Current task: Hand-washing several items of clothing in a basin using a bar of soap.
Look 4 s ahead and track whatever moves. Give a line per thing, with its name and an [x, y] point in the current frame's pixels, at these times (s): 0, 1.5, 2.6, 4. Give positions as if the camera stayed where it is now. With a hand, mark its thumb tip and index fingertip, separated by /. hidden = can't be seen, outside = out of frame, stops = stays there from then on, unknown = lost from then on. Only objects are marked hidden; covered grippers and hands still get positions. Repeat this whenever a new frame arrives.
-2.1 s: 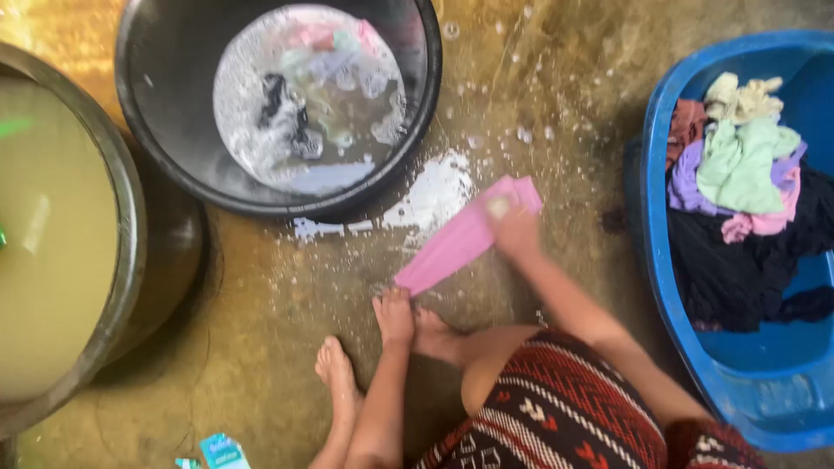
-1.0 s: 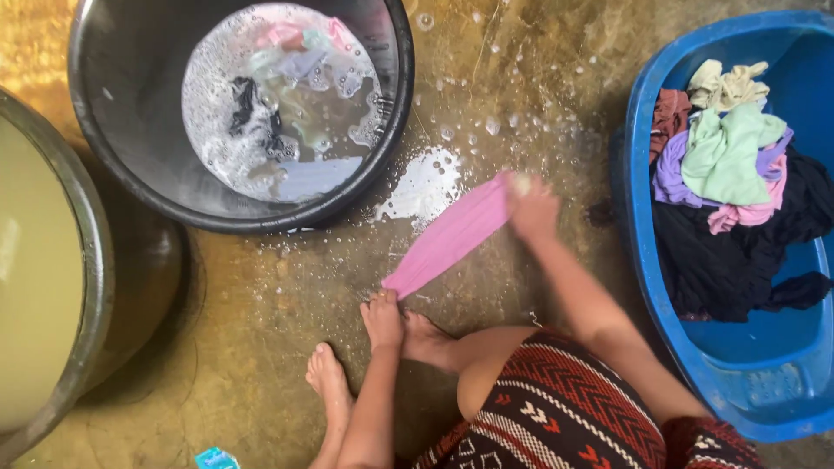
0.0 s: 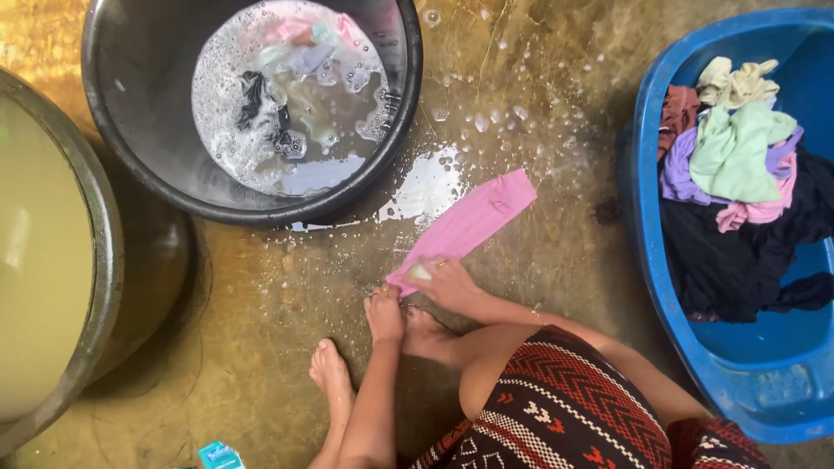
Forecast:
pink garment: [464, 228] [446, 231] [423, 276] [727, 176]
green and white oval scrub brush: [420, 271] [567, 188] stops
left hand: [395, 301]/[398, 290] [402, 277]/[397, 273] [407, 262]/[424, 257] [359, 219]/[355, 205]
right hand: [425, 275]/[409, 265] [439, 243]/[439, 234] [426, 270]/[418, 252] [685, 149]/[671, 143]

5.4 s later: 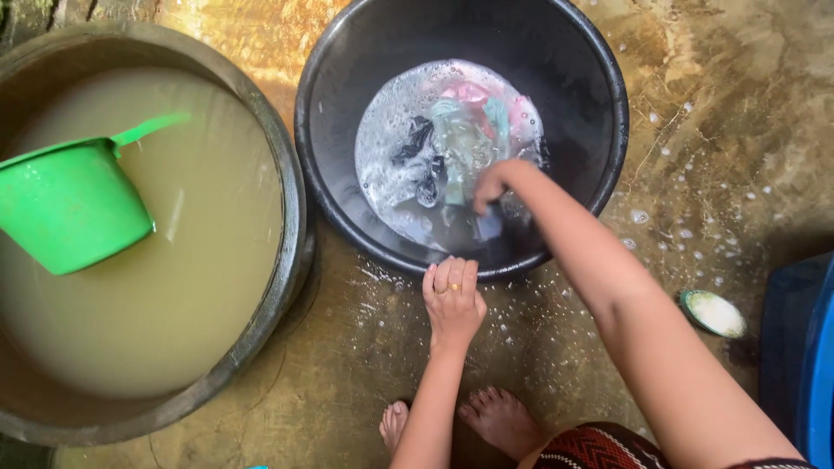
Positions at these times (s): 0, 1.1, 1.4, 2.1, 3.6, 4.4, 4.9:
lavender-gray tank top: [487, 219] [573, 330] [548, 313] [559, 334] [579, 310] [588, 309] [554, 332]
left hand: [468, 282]/[471, 261] [558, 304]/[555, 310] [524, 313]/[528, 312] [544, 328]/[543, 319] [501, 343]/[501, 312] [489, 324]/[489, 323] [535, 387]/[531, 384]
right hand: [479, 216]/[484, 204] [579, 316]/[589, 300] [564, 320]/[563, 309] [563, 318]/[569, 315] [668, 324]/[653, 271] [730, 295]/[705, 280] [644, 327]/[631, 317]

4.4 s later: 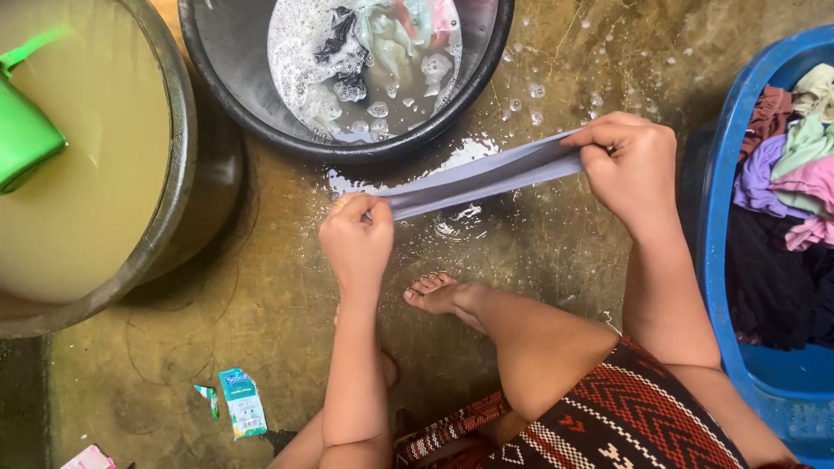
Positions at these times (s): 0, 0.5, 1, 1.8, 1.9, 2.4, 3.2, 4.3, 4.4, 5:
green and white oval scrub brush: [631, 183] [631, 183] [631, 183] [612, 174] [617, 182] [591, 206] [569, 217] [575, 214] [576, 214] [511, 242]
lavender-gray tank top: [472, 179] [486, 232] [481, 226] [523, 195] [523, 195] [525, 196] [522, 195] [520, 200] [518, 199] [527, 213]
left hand: [378, 201]/[381, 202] [463, 279]/[462, 278] [438, 274]/[436, 254] [532, 259]/[536, 251] [491, 249]/[493, 240] [460, 232]/[461, 227] [448, 226]/[451, 217] [466, 243]/[458, 183] [462, 249]/[453, 188] [464, 259]/[443, 214]
right hand: [592, 145]/[571, 134] [568, 217]/[557, 210] [535, 200]/[530, 195] [604, 158]/[615, 131] [603, 170]/[630, 138] [563, 210]/[609, 193] [552, 225]/[589, 196] [558, 223]/[595, 189] [561, 222]/[597, 189] [498, 254]/[488, 234]

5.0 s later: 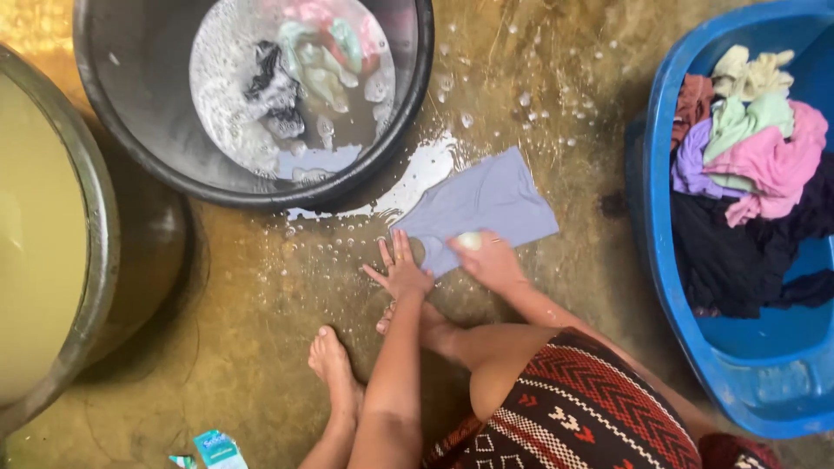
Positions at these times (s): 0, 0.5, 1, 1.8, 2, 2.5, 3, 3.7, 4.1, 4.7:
green and white oval scrub brush: [469, 242] [438, 255] [431, 241] [550, 164] [427, 234] [439, 194] [457, 169] [419, 232] [457, 207] [549, 147]
right hand: [459, 255]/[446, 238] [445, 263]/[428, 250] [440, 236]/[443, 229] [532, 172]/[526, 144] [428, 244]/[434, 217] [441, 210]/[429, 194] [460, 179]/[443, 163] [419, 252]/[399, 229] [462, 222]/[449, 202] [536, 163]/[530, 137]

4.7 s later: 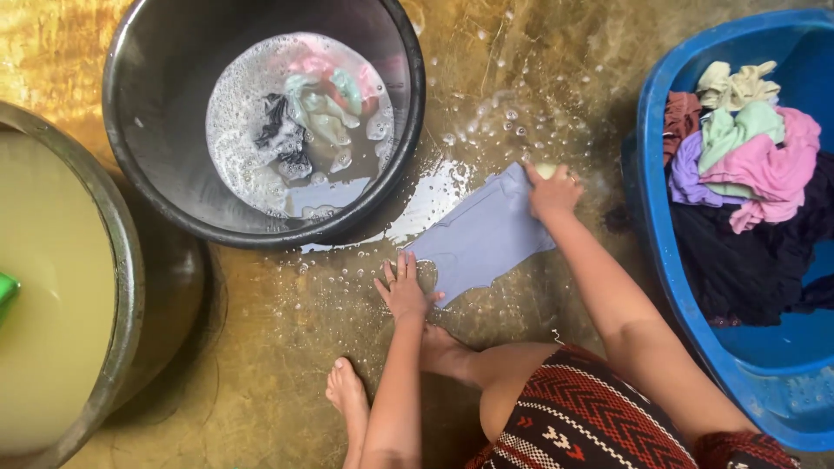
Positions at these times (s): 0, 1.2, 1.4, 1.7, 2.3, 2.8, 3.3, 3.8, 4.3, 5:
green and white oval scrub brush: [546, 172] [559, 213] [452, 268] [527, 203] [488, 235] [473, 258] [449, 288] [480, 246] [457, 283] [450, 282]
lavender-gray tank top: [481, 233] [479, 212] [482, 210] [472, 219] [474, 218] [479, 217] [477, 221] [472, 216] stops
left hand: [443, 294]/[407, 249] [436, 294]/[437, 279] [439, 300]/[438, 288] [432, 302]/[433, 296] [434, 307]/[437, 299] [434, 305]/[437, 299] [432, 307]/[434, 302] stops
right hand: [534, 188]/[527, 163] [545, 226]/[551, 197] [452, 291]/[441, 270] [516, 215]/[509, 192] [491, 245]/[486, 232] [475, 267]/[466, 250] [462, 297]/[442, 278] [478, 268]/[460, 247] [469, 282]/[449, 267] [454, 298]/[434, 283]

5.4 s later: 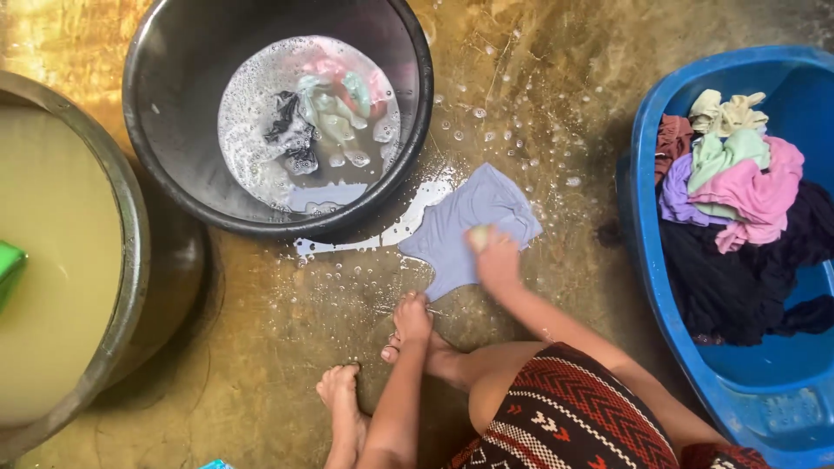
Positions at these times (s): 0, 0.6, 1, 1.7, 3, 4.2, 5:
green and white oval scrub brush: [478, 238] [426, 277] [440, 235] [548, 187] stops
lavender-gray tank top: [468, 227] [469, 229] [477, 229] [461, 239] [463, 263] hidden hidden
left hand: [422, 307]/[426, 302] [413, 312]/[414, 307] [407, 313]/[406, 307] [398, 308]/[396, 301] [455, 259]/[449, 268] [347, 233]/[338, 205] [350, 230]/[349, 212]
right hand: [485, 250]/[468, 232] [428, 294]/[407, 282] [442, 254]/[433, 241] [451, 255]/[465, 215] [451, 258]/[451, 267] [373, 105]/[375, 92] [354, 154]/[344, 157]

